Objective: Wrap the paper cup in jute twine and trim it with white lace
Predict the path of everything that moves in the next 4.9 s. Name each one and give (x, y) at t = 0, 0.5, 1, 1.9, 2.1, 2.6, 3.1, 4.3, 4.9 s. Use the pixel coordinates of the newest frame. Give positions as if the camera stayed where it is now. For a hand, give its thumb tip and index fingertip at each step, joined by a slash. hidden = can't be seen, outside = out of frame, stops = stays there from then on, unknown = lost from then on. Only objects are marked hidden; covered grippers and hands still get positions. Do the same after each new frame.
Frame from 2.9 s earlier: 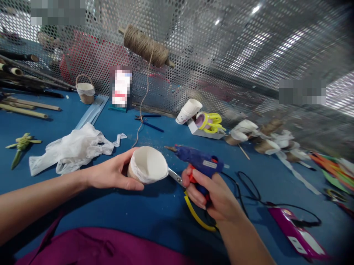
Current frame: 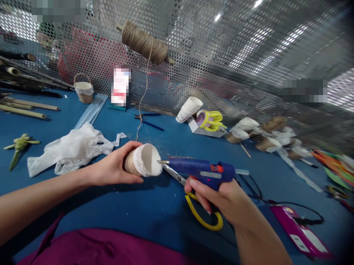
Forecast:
blue hot glue gun: (203, 173) (185, 163) (187, 167) (190, 166) (193, 163) (191, 163) (189, 168) (204, 174) (204, 174)
left hand: (144, 182)/(146, 150) (147, 180)/(147, 146) (147, 180)/(144, 148) (147, 187)/(148, 153) (147, 187)/(148, 152) (148, 181)/(149, 147) (147, 175)/(146, 146) stops
right hand: (190, 178)/(190, 191) (182, 167)/(177, 179) (175, 170)/(170, 186) (179, 172)/(177, 188) (184, 169)/(180, 185) (185, 167)/(180, 182) (176, 171)/(172, 186) (188, 181)/(192, 198) (187, 180)/(187, 191)

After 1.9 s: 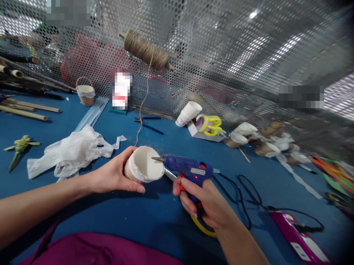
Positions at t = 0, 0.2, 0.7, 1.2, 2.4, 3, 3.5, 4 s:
paper cup wrapped in twine and white lace: (144, 165) (145, 165) (143, 159) (143, 159) (141, 157) stops
blue hot glue gun: (189, 170) (192, 167) (190, 167) (187, 172) (203, 179) stops
left hand: (146, 191)/(147, 156) (146, 191)/(147, 156) (147, 184)/(148, 150) (147, 179)/(146, 149) (144, 177)/(142, 147) (145, 178)/(142, 147) (144, 177)/(142, 146) (144, 175)/(142, 144)
right hand: (178, 176)/(176, 192) (182, 174)/(179, 189) (183, 171)/(179, 187) (175, 175)/(171, 190) (187, 185)/(190, 203) (186, 185)/(185, 196) (186, 185)/(195, 210) (186, 187)/(197, 209)

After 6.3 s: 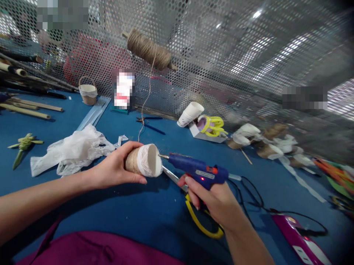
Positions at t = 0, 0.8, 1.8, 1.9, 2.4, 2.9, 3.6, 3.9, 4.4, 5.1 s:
blue hot glue gun: (199, 172) (196, 165) (193, 173) (200, 170) (202, 166) (187, 168) (188, 176) (197, 171) (193, 178) (205, 169)
left hand: (147, 180)/(145, 149) (145, 171)/(145, 148) (147, 176)/(146, 150) (147, 176)/(146, 149) (146, 176)/(143, 147) (148, 185)/(146, 146) (146, 181)/(144, 151) (146, 183)/(145, 152) (146, 186)/(147, 154) (148, 186)/(145, 151)
right hand: (183, 176)/(179, 186) (190, 168)/(182, 179) (179, 176)/(177, 187) (184, 175)/(180, 185) (188, 172)/(182, 185) (180, 172)/(173, 185) (174, 180)/(177, 196) (182, 176)/(180, 188) (180, 181)/(190, 203) (189, 173)/(183, 185)

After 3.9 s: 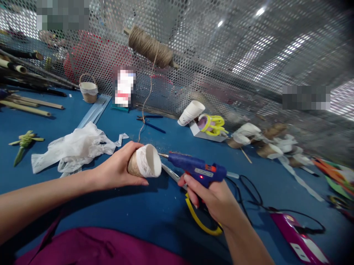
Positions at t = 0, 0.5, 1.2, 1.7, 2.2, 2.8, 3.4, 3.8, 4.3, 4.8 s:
blue hot glue gun: (198, 169) (193, 176) (206, 167) (185, 165) (192, 170) (203, 170) (199, 169) (196, 171) (194, 174) (197, 174)
left hand: (147, 181)/(146, 150) (147, 183)/(148, 152) (149, 183)/(146, 149) (148, 174)/(144, 146) (148, 175)/(144, 146) (147, 175)/(145, 146) (147, 180)/(147, 150) (146, 181)/(148, 151) (145, 179)/(148, 146) (145, 176)/(146, 144)
right hand: (183, 174)/(180, 185) (181, 179)/(190, 200) (190, 171)/(184, 183) (181, 167)/(175, 182) (178, 174)/(174, 186) (185, 174)/(180, 183) (184, 176)/(182, 186) (183, 177)/(182, 189) stops

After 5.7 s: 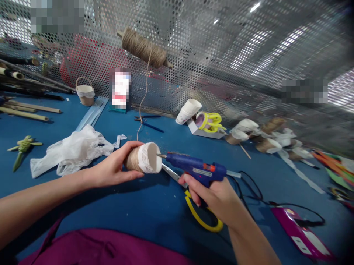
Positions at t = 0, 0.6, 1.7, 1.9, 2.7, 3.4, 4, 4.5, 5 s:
paper cup wrapped in twine and white lace: (144, 158) (141, 154) (143, 165) (141, 172) (135, 168) (136, 168) (142, 166) (140, 157) (141, 156)
blue hot glue gun: (198, 169) (195, 173) (208, 164) (198, 164) (171, 170) (186, 170) (197, 168) (196, 171) (193, 166)
left hand: (142, 174)/(144, 147) (142, 169)/(143, 140) (131, 163)/(151, 159) (128, 157)/(147, 175) (129, 149)/(143, 178) (132, 148)/(144, 178) (137, 149)/(147, 171) (149, 174)/(139, 149) (149, 173)/(138, 148)
right hand: (183, 174)/(182, 186) (181, 177)/(184, 195) (195, 170)/(186, 181) (191, 168)/(180, 180) (172, 171)/(166, 180) (174, 176)/(171, 190) (182, 173)/(176, 185) (177, 173)/(171, 180) (180, 168)/(171, 178)

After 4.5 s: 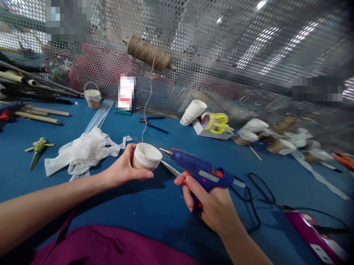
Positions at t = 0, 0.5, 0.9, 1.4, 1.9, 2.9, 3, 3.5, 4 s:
blue hot glue gun: (202, 172) (200, 166) (192, 168) (194, 170) (197, 168) (200, 169) (198, 170) (201, 168) (203, 167)
left hand: (155, 174)/(145, 150) (155, 173)/(144, 149) (156, 175)/(143, 149) (154, 174)/(141, 150) (155, 175)/(145, 151) (153, 174)/(146, 151) (153, 174)/(146, 150) (152, 174)/(152, 155) (154, 176)/(151, 154)
right hand: (183, 174)/(177, 181) (186, 168)/(178, 179) (183, 169)/(175, 184) (181, 172)/(173, 185) (183, 171)/(176, 183) (185, 171)/(182, 187) (185, 171)/(181, 188) (186, 171)/(180, 185) (189, 170)/(182, 182)

